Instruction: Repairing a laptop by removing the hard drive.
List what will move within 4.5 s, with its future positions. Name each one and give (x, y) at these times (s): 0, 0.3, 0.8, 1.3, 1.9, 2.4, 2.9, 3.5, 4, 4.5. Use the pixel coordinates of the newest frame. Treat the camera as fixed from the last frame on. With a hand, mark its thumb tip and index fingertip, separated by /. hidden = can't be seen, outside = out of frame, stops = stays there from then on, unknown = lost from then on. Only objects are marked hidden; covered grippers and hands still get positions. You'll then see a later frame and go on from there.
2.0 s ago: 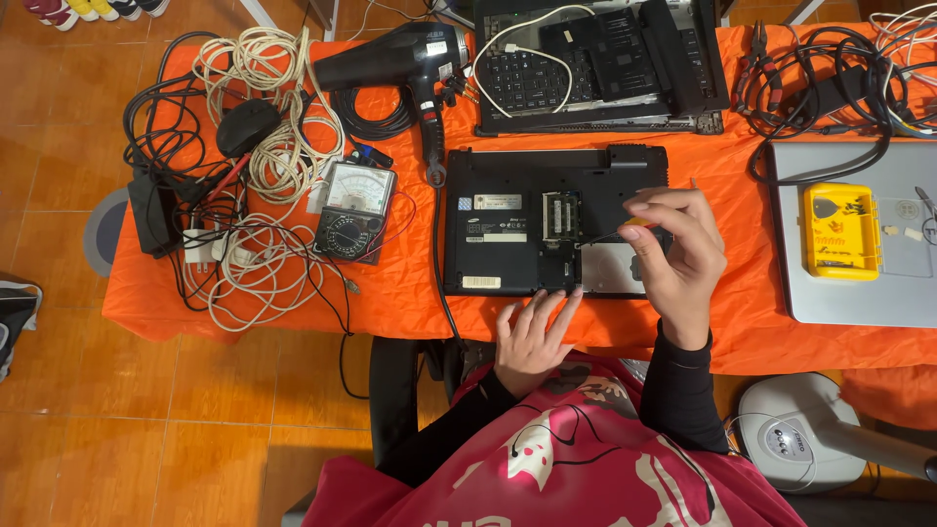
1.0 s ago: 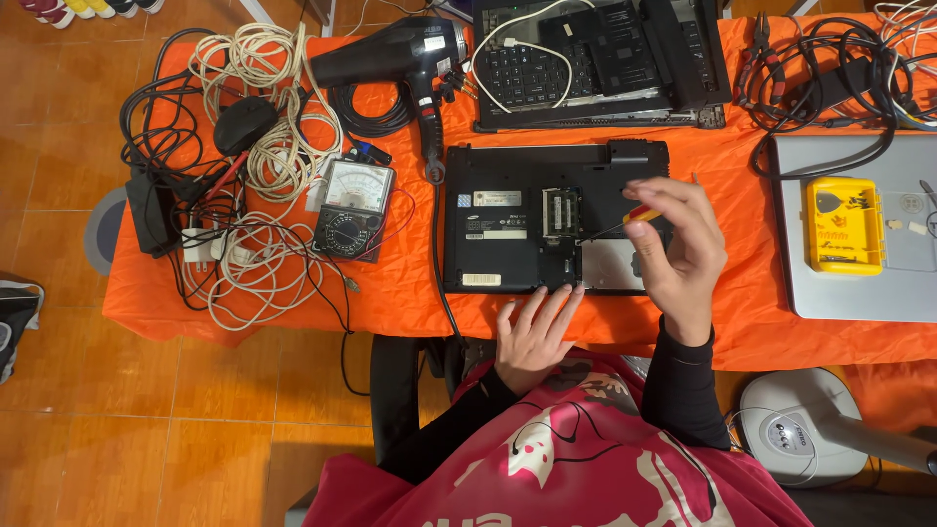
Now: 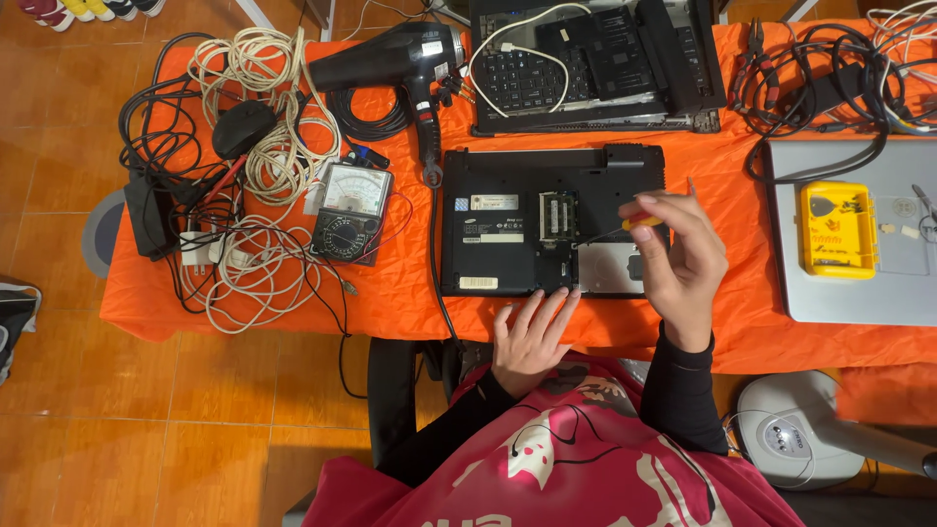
yellow and red screwdriver: (624, 225) (634, 238) hidden hidden hidden hidden (588, 225) (567, 214) (581, 220) (589, 206)
left hand: (572, 337)/(573, 293) (568, 326)/(576, 301) (557, 327)/(564, 303) (553, 327)/(549, 302) (549, 330)/(544, 300) (539, 318)/(550, 294) (548, 327)/(552, 295) (507, 278)/(490, 242) (506, 162)/(497, 141) (502, 170)/(502, 155)
right hand: (632, 226)/(640, 202) (627, 242)/(642, 222) (646, 244)/(639, 229) (639, 245)/(638, 224) (601, 250)/(589, 239) (550, 253)/(544, 228) (592, 224)/(581, 206) (569, 217)/(555, 193) (576, 230)/(550, 201) (582, 224)/(553, 194)

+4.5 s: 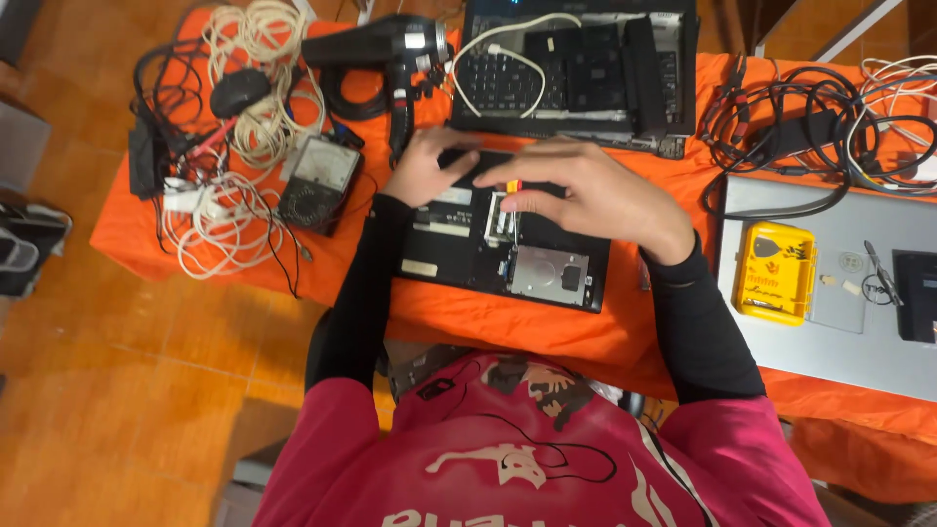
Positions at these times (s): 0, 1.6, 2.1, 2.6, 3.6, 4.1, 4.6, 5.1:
yellow and red screwdriver: (512, 196) (492, 205) (496, 203) (493, 202) (544, 172) (614, 171) (911, 303) (905, 325)
right hand: (506, 212)/(481, 181) (487, 212)/(461, 174) (492, 204)/(466, 172) (488, 207)/(463, 178) (544, 166)/(544, 141) (648, 166)/(660, 153) outside outside

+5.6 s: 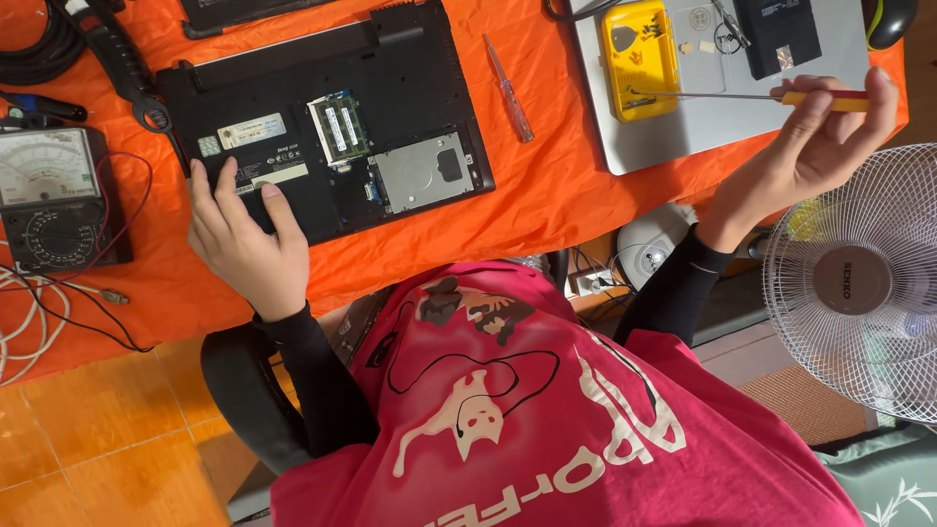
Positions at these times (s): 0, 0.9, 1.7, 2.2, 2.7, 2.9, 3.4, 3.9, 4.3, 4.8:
yellow and red screwdriver: (769, 98) (783, 101) (768, 96) (565, 142) (418, 190) (418, 189) (404, 212) (386, 211) (380, 214) (374, 220)
left hand: (265, 188)/(230, 164) (264, 192)/(232, 167) (264, 192)/(232, 167) (321, 213)/(238, 175) (377, 234)/(305, 175) (379, 232)/(304, 174) (379, 238)/(303, 182) (376, 237)/(297, 182) stops
right hand: (825, 98)/(878, 75) (840, 101)/(897, 80) (819, 100)/(881, 77) (602, 134)/(616, 105) (444, 189)/(454, 146) (445, 188)/(455, 151) (416, 212)/(426, 193) (396, 210)/(404, 189) (388, 210)/(396, 189) (379, 221)/(381, 196)

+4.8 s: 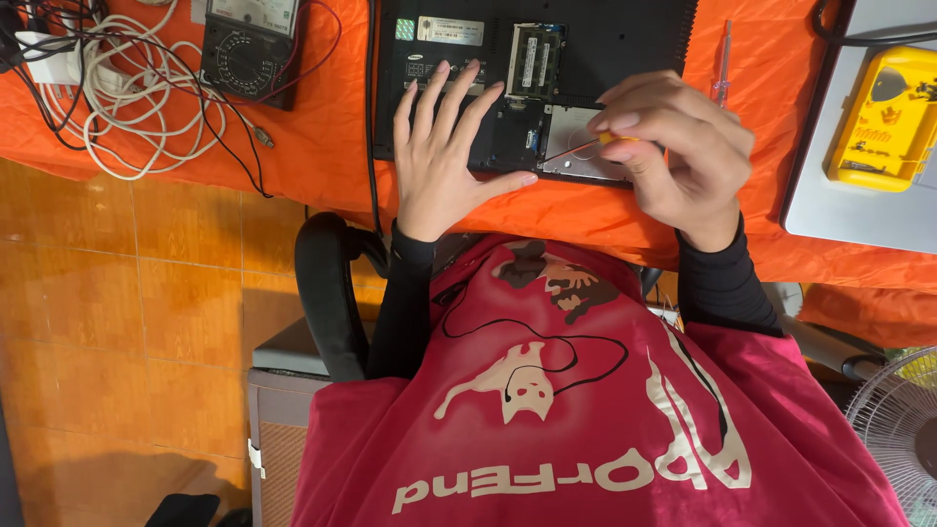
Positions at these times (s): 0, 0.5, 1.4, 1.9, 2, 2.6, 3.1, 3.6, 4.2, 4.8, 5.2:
yellow and red screwdriver: (599, 139) (586, 142) (562, 149) (576, 159) (572, 165) (571, 167) (568, 160) (583, 158) (583, 147) (591, 147) (595, 146)
left hand: (535, 174)/(495, 85) (530, 166)/(494, 78) (525, 159)/(486, 66) stops
right hand: (603, 142)/(621, 117) (526, 180)/(517, 173) (554, 166)/(549, 147) (573, 165)/(577, 142) (570, 167)/(577, 150) (570, 171)/(582, 157) (566, 159)/(579, 145) (565, 170)/(581, 142) (571, 159)/(587, 129) (578, 158)/(598, 123) (595, 153)/(603, 120)

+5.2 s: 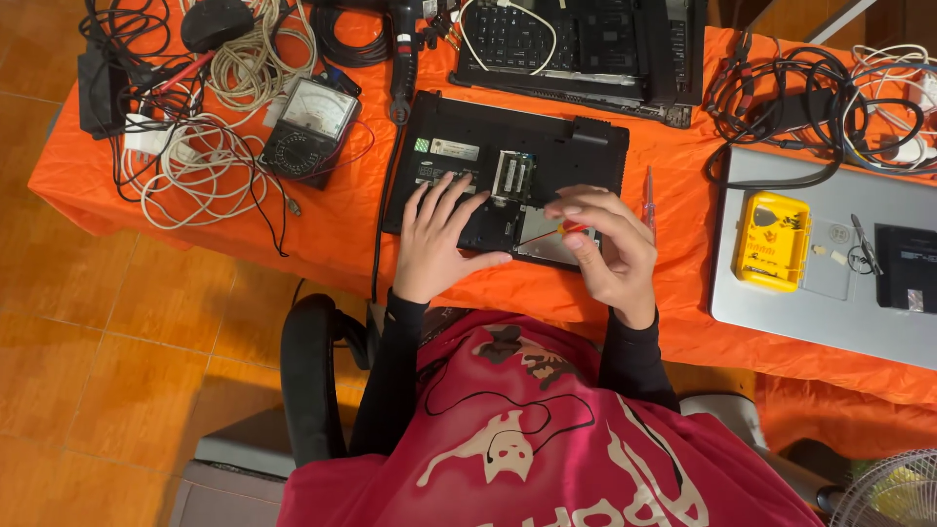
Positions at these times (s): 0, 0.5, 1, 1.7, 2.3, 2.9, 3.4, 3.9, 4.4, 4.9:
right hand: (560, 236)/(563, 211) (561, 230)/(560, 216) (548, 241)/(559, 222) (548, 237)/(557, 220) (544, 239)/(551, 221) (545, 241)/(554, 220) (542, 239)/(549, 216) (536, 237)/(549, 210) (546, 236)/(553, 201) (549, 232)/(556, 201)

